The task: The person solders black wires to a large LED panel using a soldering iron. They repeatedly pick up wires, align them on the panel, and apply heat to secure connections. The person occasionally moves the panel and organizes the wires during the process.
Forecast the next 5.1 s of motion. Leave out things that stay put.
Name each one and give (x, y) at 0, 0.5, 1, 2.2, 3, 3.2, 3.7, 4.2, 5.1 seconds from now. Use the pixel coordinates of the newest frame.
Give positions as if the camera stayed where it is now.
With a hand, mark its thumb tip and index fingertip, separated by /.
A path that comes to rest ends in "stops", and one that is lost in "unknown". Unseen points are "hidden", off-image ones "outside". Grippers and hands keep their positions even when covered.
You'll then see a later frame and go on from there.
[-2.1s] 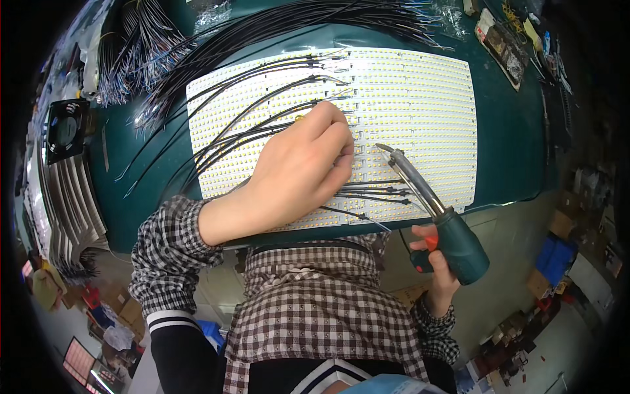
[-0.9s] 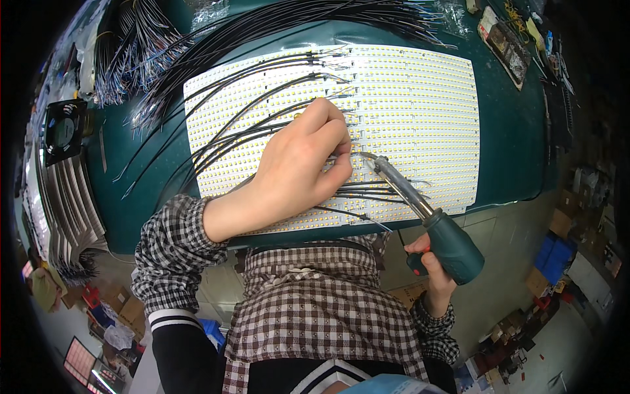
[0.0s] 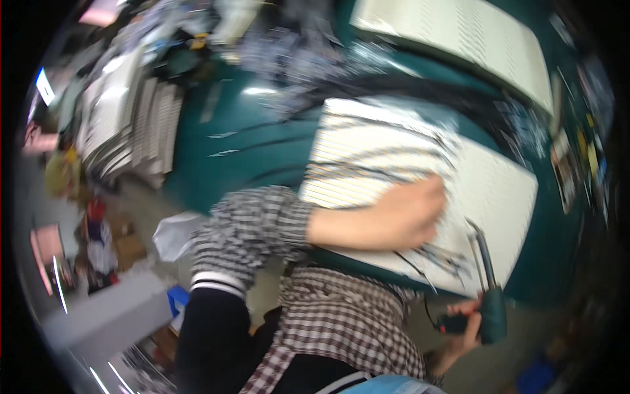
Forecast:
green soldering gun: (490, 303) (517, 290) (534, 274) (539, 287) (536, 289) (535, 284) (530, 286) (529, 287) (525, 299)
left hand: (428, 225)/(430, 212) (368, 163)/(358, 128) (198, 90)/(179, 89) (204, 197)/(201, 193) (199, 199)/(198, 199) (198, 200)/(197, 201) (198, 199)/(196, 201) (200, 215)/(193, 214) (380, 231)/(393, 221)
right hand: (474, 315)/(480, 291) (509, 304)/(499, 292) (528, 293)/(526, 260) (531, 305)/(531, 266) (524, 309)/(526, 272) (522, 304)/(522, 269) (519, 306)/(519, 271) (518, 305)/(516, 271) (516, 316)/(513, 282)

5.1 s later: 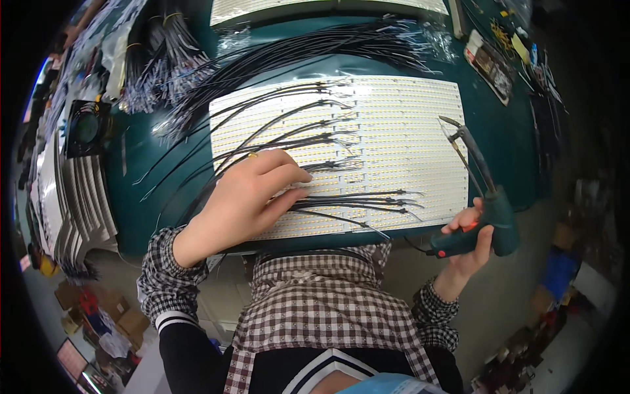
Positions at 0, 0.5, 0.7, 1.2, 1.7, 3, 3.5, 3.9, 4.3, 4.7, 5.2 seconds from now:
green soldering gun: (496, 209) (495, 209) (496, 210) (497, 212) (496, 218) (449, 248) (438, 250) (436, 249) (434, 248) (438, 246) (444, 244)
black wire: hidden hidden (238, 205) (211, 212) (266, 177) (258, 187) stops
left hand: (298, 196)/(305, 181) (336, 184)/(338, 170) (330, 207)/(329, 196) (296, 197)/(299, 192) (361, 184)/(361, 176) (340, 183)/(340, 178) (340, 183)/(341, 178) (340, 184)/(340, 178) (340, 183)/(341, 178) (339, 183)/(340, 179) (339, 188)/(341, 181)
right hand: (492, 229)/(475, 196) (491, 231)/(474, 197) (490, 231)/(474, 196) (494, 232)/(475, 199) (490, 240)/(476, 204) (435, 270)/(428, 242) (410, 272)/(425, 243) (407, 271)/(423, 242) (406, 271)/(423, 241) (421, 267)/(418, 254) (428, 264)/(423, 241)

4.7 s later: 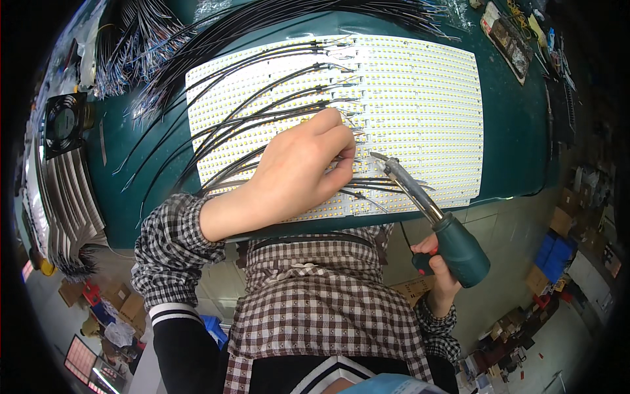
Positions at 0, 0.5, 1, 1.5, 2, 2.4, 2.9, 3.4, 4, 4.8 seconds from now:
green soldering gun: (451, 234) (458, 234) (467, 231) (506, 194) (511, 188) (515, 191) (518, 195) (517, 191) (513, 195) (513, 204)
black wire: (248, 164) (244, 164) (236, 166) (247, 162) stops
left hand: (342, 160)/(343, 156) (343, 167)/(344, 159) (341, 164)/(341, 157) (138, 258)/(134, 256) (149, 226)/(146, 228) stops
right hand: (432, 257)/(428, 241) (441, 256)/(434, 227) (450, 257)/(446, 219) (501, 219)/(492, 182) (508, 216)/(496, 176) (510, 219)/(498, 180) (512, 221)/(502, 181) (510, 218)/(502, 178) (508, 219)/(497, 180) (508, 228)/(497, 190)

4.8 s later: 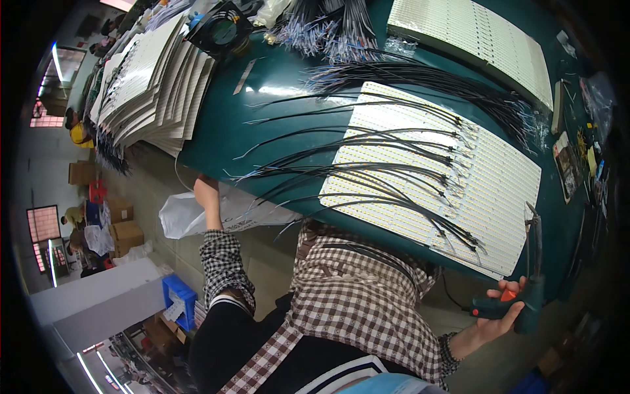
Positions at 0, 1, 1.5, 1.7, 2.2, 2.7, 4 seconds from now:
green soldering gun: (532, 289) (528, 280) (525, 290) (524, 296) (516, 304) (514, 300) (486, 300)
black wire: (366, 173) (366, 173) (366, 173) (366, 173) (351, 171) (361, 174) (371, 175)
left hand: (211, 175)/(207, 177) (209, 174)/(207, 176) (207, 175)/(202, 176) (204, 208)/(201, 204) (435, 206)/(447, 199) (439, 205)/(445, 199) (441, 208)/(443, 204)
right hand: (523, 305)/(523, 277) (521, 294)/(521, 269) (515, 305)/(516, 276) (514, 309)/(515, 280) (502, 320)/(505, 290) (500, 315)/(501, 288) (473, 312)/(467, 296)

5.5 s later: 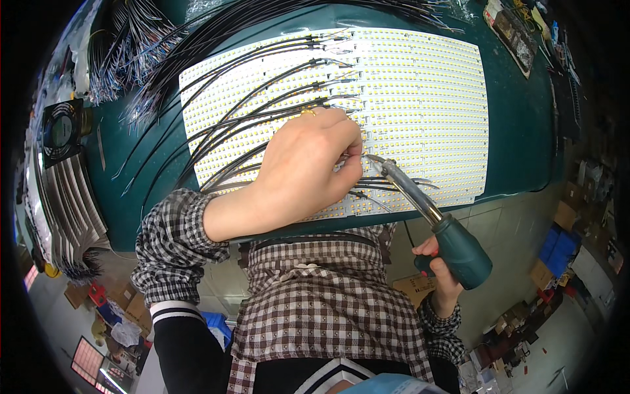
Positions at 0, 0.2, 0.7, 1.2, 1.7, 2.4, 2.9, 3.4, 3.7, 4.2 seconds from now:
green soldering gun: (451, 236) (451, 236) (459, 236) (480, 238) (504, 237) (507, 235) (506, 239) (500, 239) (485, 241) (464, 248)
black wire: (351, 192) (351, 192) (351, 192) (351, 192) (211, 185) (242, 195) (239, 201) (239, 180) (248, 174) (249, 172)
small bunch of black wires: (358, 182) (358, 182) (358, 182) (358, 182) (358, 182) (358, 182) (356, 201) stops
left hand: (350, 158)/(347, 154) (351, 158)/(346, 154) (350, 156)/(345, 155) (341, 176)/(346, 163) (309, 185)/(315, 177) (348, 181)/(355, 171) (357, 184)/(359, 176) (344, 173)/(347, 167) stops
right hand: (432, 259)/(429, 242) (431, 258)/(429, 241) (440, 261)/(435, 234) (465, 259)/(458, 223) (489, 261)/(486, 218) (490, 262)/(487, 216) (490, 263)/(487, 218) (485, 267)/(480, 222) (471, 267)/(469, 224) (448, 273)/(443, 235)

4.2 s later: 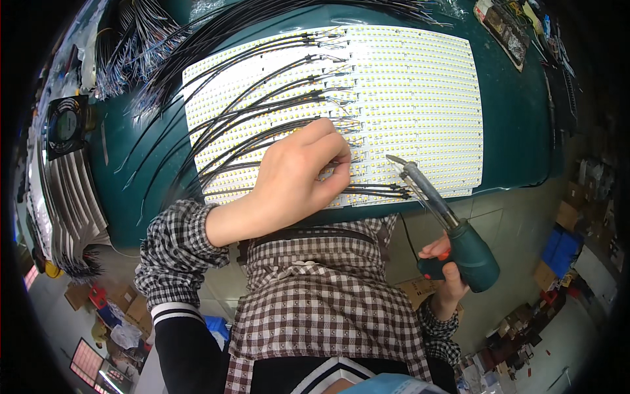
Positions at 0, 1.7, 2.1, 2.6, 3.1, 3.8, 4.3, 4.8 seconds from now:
green soldering gun: (464, 240) (446, 240) (450, 237) (458, 235) (459, 237) (447, 239) stops
right hand: (448, 266)/(442, 228) (415, 265)/(432, 232) (433, 259)/(426, 234) (442, 256)/(439, 219) (442, 261)/(439, 226) (428, 261)/(424, 243) (415, 261)/(429, 229) (424, 261)/(428, 231)

